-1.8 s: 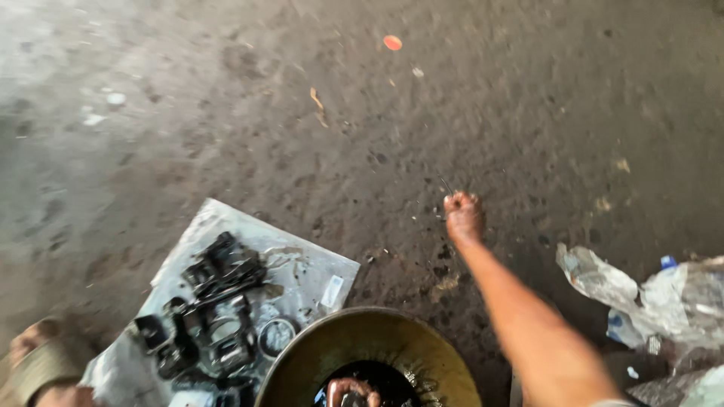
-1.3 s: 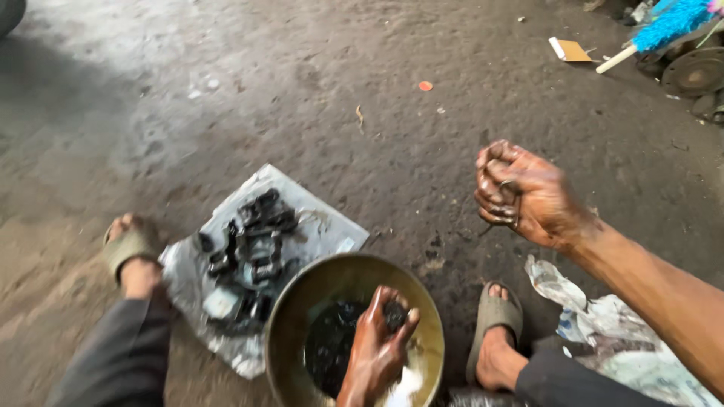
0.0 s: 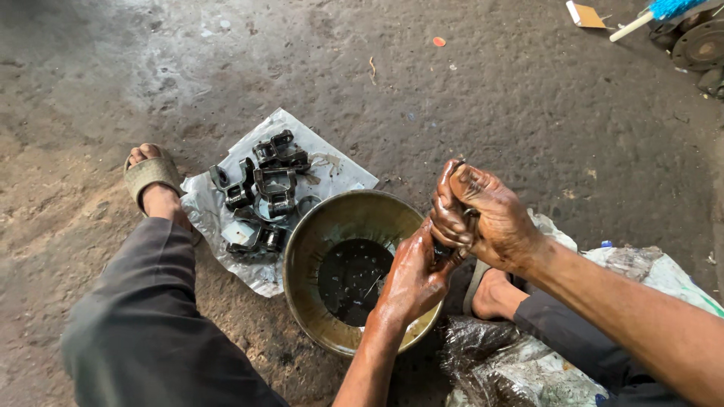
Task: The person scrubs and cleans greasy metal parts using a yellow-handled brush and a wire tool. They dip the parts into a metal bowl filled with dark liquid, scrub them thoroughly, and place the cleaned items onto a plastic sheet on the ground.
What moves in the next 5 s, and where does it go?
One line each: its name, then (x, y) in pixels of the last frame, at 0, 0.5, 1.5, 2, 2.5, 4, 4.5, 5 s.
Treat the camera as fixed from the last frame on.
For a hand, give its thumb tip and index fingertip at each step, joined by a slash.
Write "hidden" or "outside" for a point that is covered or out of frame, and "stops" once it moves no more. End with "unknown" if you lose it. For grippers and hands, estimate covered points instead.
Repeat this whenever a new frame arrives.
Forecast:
bent wire tool: (462, 209) (457, 212) (461, 222) (462, 236) hidden hidden hidden (488, 266)
left hand: (464, 253)/(456, 223) (472, 253)/(452, 225) (468, 253)/(445, 241) (469, 256)/(445, 243) (450, 267)/(448, 253) (452, 263)/(442, 241) (460, 266)/(464, 246) (476, 249)/(457, 235)
right hand: (465, 171)/(451, 201) (489, 232)/(454, 189) (465, 239)/(452, 227) (488, 263)/(464, 213) (447, 214)/(415, 186) (461, 276)/(427, 247) (493, 284)/(439, 246) (539, 206)/(508, 178)

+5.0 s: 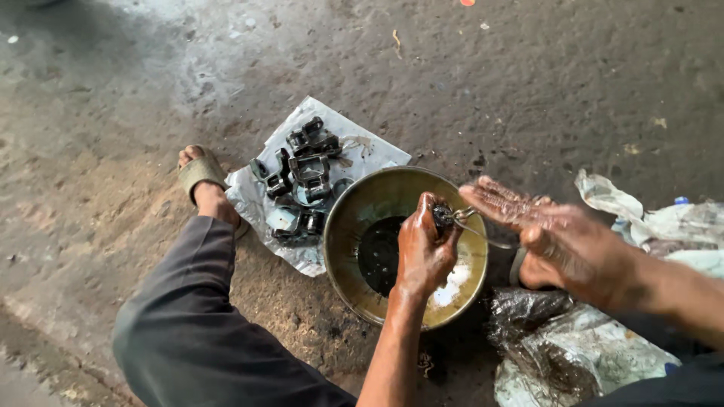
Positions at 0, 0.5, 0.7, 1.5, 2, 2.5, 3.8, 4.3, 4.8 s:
threaded metal shaft: (442, 216) (449, 225) (452, 228) (452, 233) (458, 242) (471, 245) (453, 231) stops
bent wire tool: (477, 230) (479, 218) (480, 214) (472, 212) (467, 211) (485, 210) (489, 163) (466, 170) (448, 181)
left hand: (464, 214)/(445, 201) (474, 228)/(442, 196) (468, 233)/(452, 216) (472, 233)/(455, 219) (486, 237)/(466, 223) (498, 243)/(480, 226) (482, 232)/(464, 226) (484, 232)/(468, 211) (482, 234)/(465, 215)
right hand: (519, 161)/(493, 137) (436, 257)/(399, 208) (505, 183)/(478, 153) (418, 151)/(420, 175) (454, 141)/(439, 109) (458, 121)/(482, 69) (479, 119)/(473, 145) (453, 149)/(447, 181) (430, 158)/(435, 188)

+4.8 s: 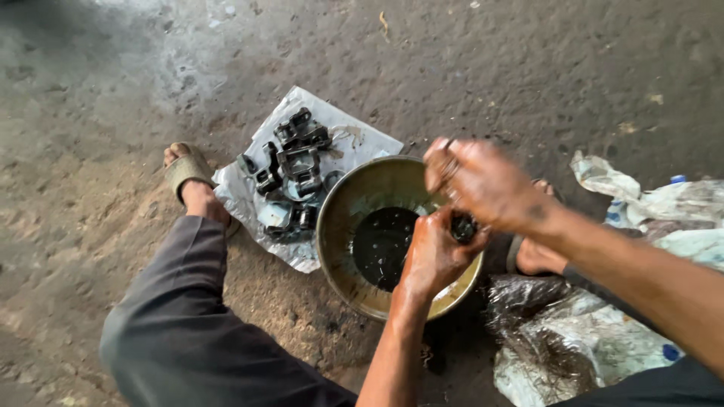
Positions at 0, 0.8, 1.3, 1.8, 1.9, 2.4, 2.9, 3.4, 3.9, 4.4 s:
threaded metal shaft: (463, 227) (471, 232) (468, 227) (464, 215) (470, 221) (471, 224) (468, 224) (460, 213) (468, 212) (458, 213)
bent wire tool: (448, 175) (445, 184) (448, 168) (480, 148) (453, 179) (452, 169) (461, 170) (454, 164) (462, 139) (462, 154)
left hand: (488, 228)/(470, 208) (502, 236)/(486, 212) (492, 228)/(480, 209) (493, 225)/(474, 205) (498, 222)/(483, 196) (499, 224)/(482, 202) (497, 236)/(477, 208) (493, 233)/(476, 214) (487, 227)/(466, 208) (477, 208)/(454, 198)
right hand: (428, 152)/(435, 183) (425, 164)/(434, 194) (437, 148)/(448, 179) (456, 126)/(454, 160) (444, 135)/(439, 161) (445, 157)/(444, 172) (441, 166)/(454, 186) (430, 164)/(441, 195) (439, 168)/(448, 164) (444, 129)/(444, 152)

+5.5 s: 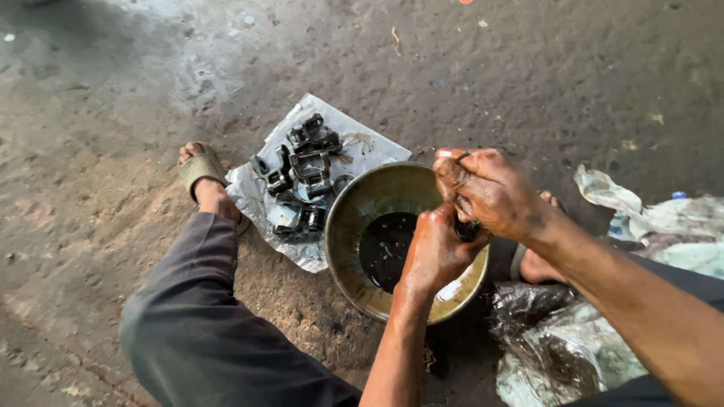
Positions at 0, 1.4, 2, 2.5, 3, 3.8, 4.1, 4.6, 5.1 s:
threaded metal shaft: (466, 228) (461, 216) (452, 244) (449, 254) (447, 254) (477, 228) (481, 212) (469, 227) (445, 242)
bent wire tool: (457, 183) (449, 158) (470, 147) (534, 215) (550, 220) (534, 239) (544, 238) (537, 244) (572, 259)
left hand: (494, 226)/(470, 187) (486, 217)/(466, 204) (500, 231)/(495, 217) (415, 188)/(471, 174) (388, 194)/(444, 149) (426, 168)/(440, 176) (412, 163)/(457, 164) (387, 180)/(427, 175) (386, 174)/(409, 186)
right hand: (445, 158)/(449, 184) (433, 132)/(439, 169) (448, 113)/(451, 156) (609, 134)/(559, 181) (607, 181)/(548, 221) (558, 219)/(525, 220) (566, 220)/(530, 220) (607, 239)/(554, 244) (670, 252)/(593, 249)

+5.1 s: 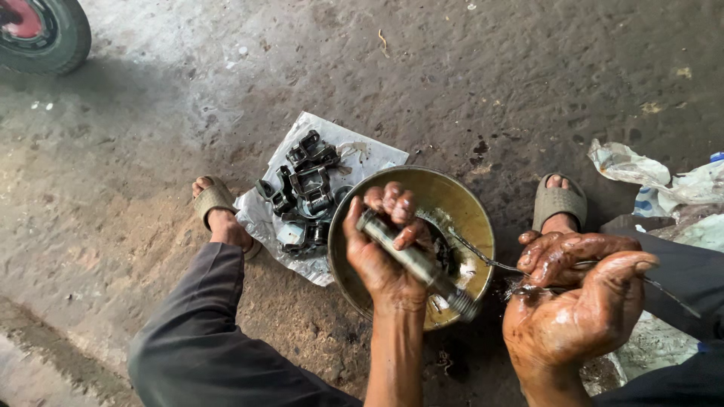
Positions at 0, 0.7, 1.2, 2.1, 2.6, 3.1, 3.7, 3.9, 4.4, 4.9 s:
threaded metal shaft: (417, 263) (463, 263) (443, 260) (445, 254) (448, 260) (454, 261) (460, 260) (465, 260) (473, 259) (461, 248)
bent wire tool: (549, 274) (551, 277) (537, 282) (517, 273) (521, 271) (515, 271) (518, 270) (521, 271) (520, 271) (531, 265)
left hand: (352, 201)/(374, 210) (382, 206)/(428, 209) (380, 206)/(428, 193) (389, 198)/(431, 199) (387, 216)/(433, 224) (407, 209)/(433, 222) (410, 213)/(456, 218) (413, 214)/(452, 220) (435, 206)/(458, 224) (421, 198)/(458, 200)
right hand: (652, 263)/(575, 260) (617, 274)/(559, 258) (585, 282)/(532, 259) (560, 259)/(523, 243) (565, 253)/(525, 240) (558, 251)/(518, 246) (568, 257)/(530, 245) (577, 257)/(534, 246) (583, 252)/(540, 246) (596, 248)/(553, 247)

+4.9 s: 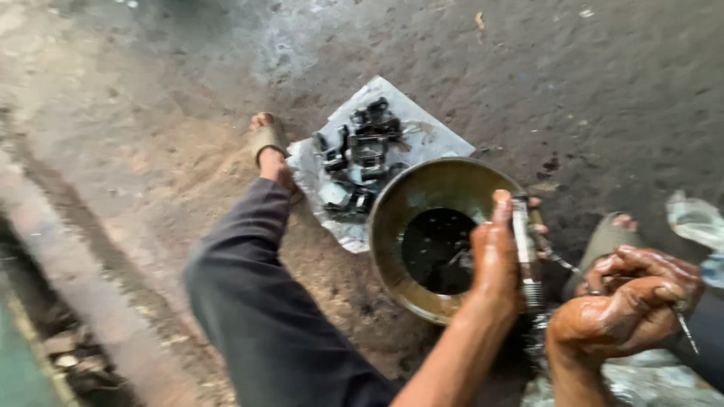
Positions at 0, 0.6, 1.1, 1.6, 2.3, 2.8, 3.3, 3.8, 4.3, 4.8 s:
threaded metal shaft: (526, 251) (488, 227) (507, 259) (488, 257) (497, 249) (483, 251) (420, 268) (396, 269) (397, 272) (402, 275)
bent wire tool: (600, 288) (649, 235) (582, 224) (538, 191) (520, 199) (512, 211) (527, 216) (499, 233) (482, 162) (482, 162)
left hand: (501, 190)/(536, 203) (516, 241)/(501, 237) (523, 273)/(525, 247) (502, 271)/(499, 252) (503, 269)/(500, 256) (487, 263)/(478, 256) (455, 258)/(445, 260) (410, 242)/(408, 249) (400, 246)/(406, 257) (396, 243)/(414, 253)
right hand: (687, 291)/(628, 277) outside/(699, 201) (603, 165)/(579, 213) (538, 171)/(523, 205) (541, 160)/(522, 204) (528, 172)/(509, 208) (546, 165)/(536, 193) (514, 213)/(498, 224) (444, 272)/(449, 252) (471, 264)/(457, 257)

